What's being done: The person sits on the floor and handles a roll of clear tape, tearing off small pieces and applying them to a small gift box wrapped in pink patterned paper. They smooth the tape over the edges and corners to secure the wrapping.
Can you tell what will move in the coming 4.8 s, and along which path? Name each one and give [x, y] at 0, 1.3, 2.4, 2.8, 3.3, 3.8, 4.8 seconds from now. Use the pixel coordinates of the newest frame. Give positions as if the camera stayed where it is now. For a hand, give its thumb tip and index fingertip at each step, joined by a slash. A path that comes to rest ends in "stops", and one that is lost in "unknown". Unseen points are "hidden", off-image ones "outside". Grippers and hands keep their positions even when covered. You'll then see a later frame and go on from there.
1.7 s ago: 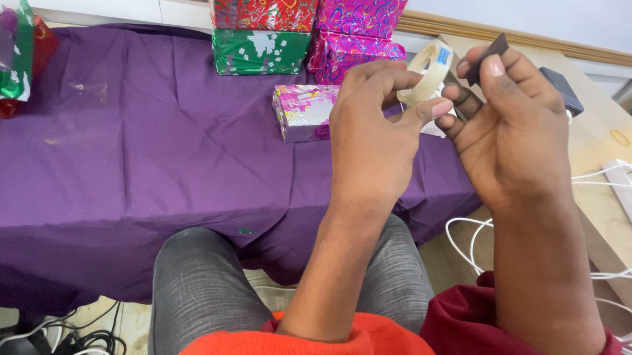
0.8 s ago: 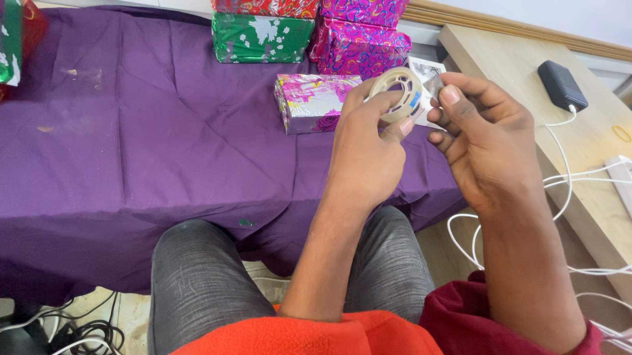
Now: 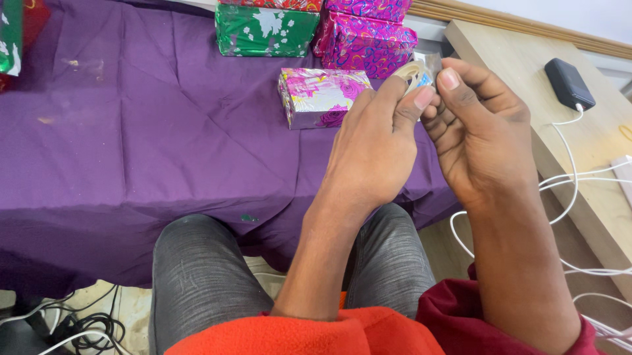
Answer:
small metal cutter blade: [433, 67] [442, 69] [445, 70] [447, 67] [450, 67] [447, 71] [444, 74]
left hand: [422, 92]/[414, 80] [431, 96]/[420, 91] [433, 100]/[419, 92] [435, 98]/[421, 89] [439, 99]/[423, 91] [438, 101]/[424, 96] [437, 100]/[424, 89]
right hand: [453, 77]/[446, 65] [458, 78]/[451, 67] [464, 81]/[459, 71] [467, 80]/[462, 70] [468, 79]/[466, 69] [468, 84]/[460, 74] [464, 86]/[457, 77]

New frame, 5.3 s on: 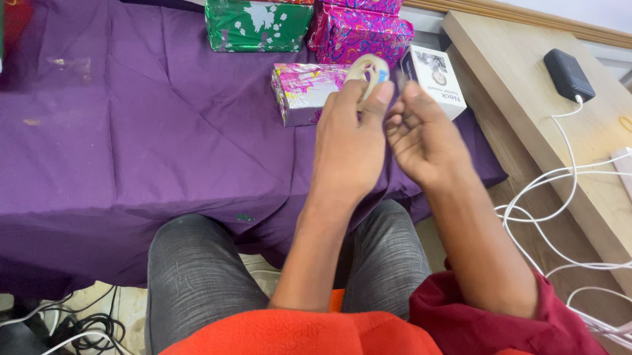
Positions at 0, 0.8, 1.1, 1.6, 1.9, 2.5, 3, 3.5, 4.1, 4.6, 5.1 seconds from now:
roll of clear tape: [366, 81] [341, 81] [347, 83] [373, 58] [374, 61] [386, 56] [389, 62] [393, 59] [392, 75] [383, 79] [406, 53]
small metal cutter blade: [401, 81] [357, 137] stops
left hand: [388, 87]/[372, 84] [367, 92]/[348, 93] [376, 97]/[354, 90] [397, 73]/[379, 65] [399, 79]/[384, 72] [407, 77]/[396, 65] [415, 85]/[394, 73] [413, 79]/[397, 65] [415, 105]/[393, 90] [395, 88]/[389, 86] [421, 66]/[414, 49]
right hand: [413, 90]/[404, 89] [368, 78]/[366, 65] [377, 85]/[378, 79] [403, 64]/[411, 52] [406, 68]/[408, 61] [421, 66]/[428, 57] [424, 70]/[425, 60] [430, 71]/[440, 57] [430, 71]/[430, 72] [425, 93]/[418, 96] [498, 54]/[488, 30]

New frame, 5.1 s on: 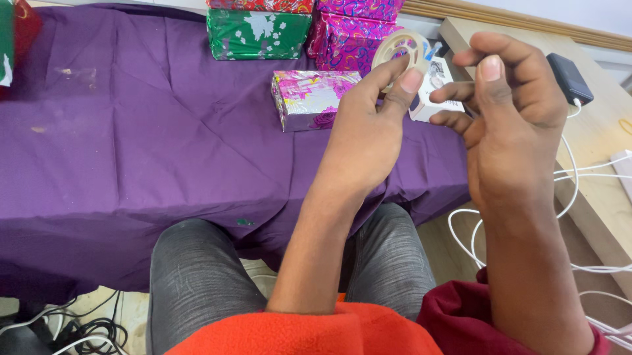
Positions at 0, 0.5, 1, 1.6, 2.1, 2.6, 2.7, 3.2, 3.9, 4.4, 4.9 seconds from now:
roll of clear tape: [401, 60] [411, 62] [422, 73] [401, 101] [384, 108] [409, 67] [409, 67] [434, 63] [429, 70] [430, 82] [425, 86]
curled strip of clear tape: [433, 50] hidden hidden [467, 76] [464, 77] [461, 77] [434, 90] [305, 149] stops
left hand: [415, 73]/[409, 57] [427, 76]/[418, 60] [454, 87]/[418, 78] [436, 102]/[398, 107] [420, 99]/[383, 122] [412, 83]/[410, 65] [412, 86]/[408, 71] [409, 95]/[426, 75] [444, 102]/[422, 85] [419, 108]/[417, 92] [422, 116]/[427, 96]
right hand: [488, 60]/[479, 38] [443, 69]/[455, 64] [477, 61]/[486, 60] [503, 55]/[506, 55] [536, 43]/[529, 48] [492, 67]/[476, 67] [474, 84]/[479, 72] [485, 68]/[455, 58] [462, 90]/[473, 67] [467, 81]/[469, 69] [455, 87]/[451, 82]

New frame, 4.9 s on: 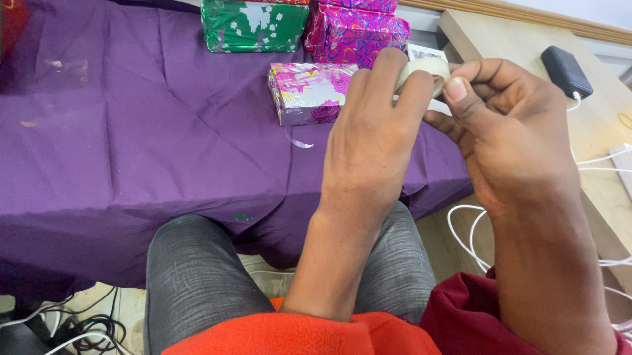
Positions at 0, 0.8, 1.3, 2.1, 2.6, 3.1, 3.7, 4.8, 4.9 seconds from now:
roll of clear tape: [423, 78] [426, 77] [436, 64] [431, 66] [443, 74] [449, 80] [454, 70] [454, 81] [455, 75]
left hand: [420, 109]/[425, 88] [421, 110]/[433, 82] [425, 105]/[436, 78] [418, 103]/[445, 74] [433, 109]/[450, 81] [447, 114]/[458, 91] [444, 112]/[464, 78] [434, 110]/[440, 107] [445, 107]/[442, 102]
right hand: [453, 79]/[449, 74] [462, 77]/[456, 79] [475, 68]/[468, 63] [490, 75]/[490, 69] [477, 80]/[477, 70] [475, 90]/[484, 80] [485, 88]/[499, 63] [513, 80]/[492, 87] [521, 75]/[496, 80]

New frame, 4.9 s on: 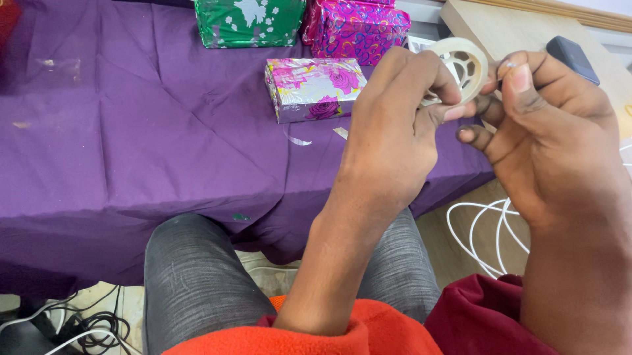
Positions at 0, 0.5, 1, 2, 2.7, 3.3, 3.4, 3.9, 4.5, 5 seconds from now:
roll of clear tape: [455, 71] [445, 70] [451, 91] [425, 73] [359, 95] [361, 101] [364, 103] [351, 100] [363, 116] [356, 181]
thin whitish scrap of tape: [509, 64] [504, 47] [517, 47] [535, 11] [451, 43] [461, 31] [452, 33] [483, 29] outside [474, 47]
left hand: [445, 103]/[441, 98] [464, 82]/[450, 72] [463, 119]/[445, 92] [456, 92]/[410, 87] [373, 107]/[363, 100] [396, 103]/[358, 113] [403, 105]/[365, 109] [391, 105]/[347, 111] [404, 117]/[346, 85] [393, 169]/[377, 145]
right hand: [523, 70]/[498, 76] [539, 66]/[514, 59] [518, 60]/[513, 64] [521, 39]/[525, 35] [413, 57]/[453, 24] [426, 57]/[463, 10] [421, 63]/[457, 7] [433, 62]/outside [469, 34]/[497, 9] [419, 105]/[448, 61]

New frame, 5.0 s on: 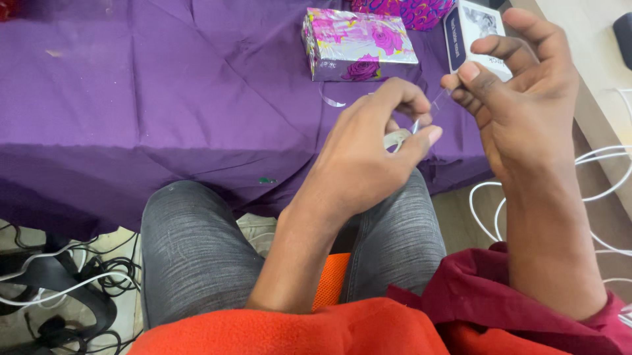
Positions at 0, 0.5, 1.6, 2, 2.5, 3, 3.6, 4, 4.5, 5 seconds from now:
roll of clear tape: [397, 141] [379, 104] hidden hidden hidden hidden hidden hidden hidden hidden
thin whitish scrap of tape: [550, 2] [499, 47] hidden hidden [429, 167] [396, 130] [387, 142] stops
left hand: [442, 130]/[426, 103] [411, 101]/[398, 107] [401, 178]/[381, 170] [404, 224]/[388, 215] [374, 194]/[359, 196] [345, 158]/[350, 168] [352, 164]/[347, 179] [355, 157]/[348, 168] [353, 179]/[347, 179] [342, 184]/[346, 169]
right hand: [472, 67]/[514, 18] [487, 74]/[521, 30] [408, 180]/[399, 165] [409, 225]/[407, 212] [383, 198]/[379, 186] [358, 175]/[358, 164] [364, 173]/[360, 167] [363, 171]/[360, 148] [364, 183]/[362, 176] [369, 186]/[366, 177]

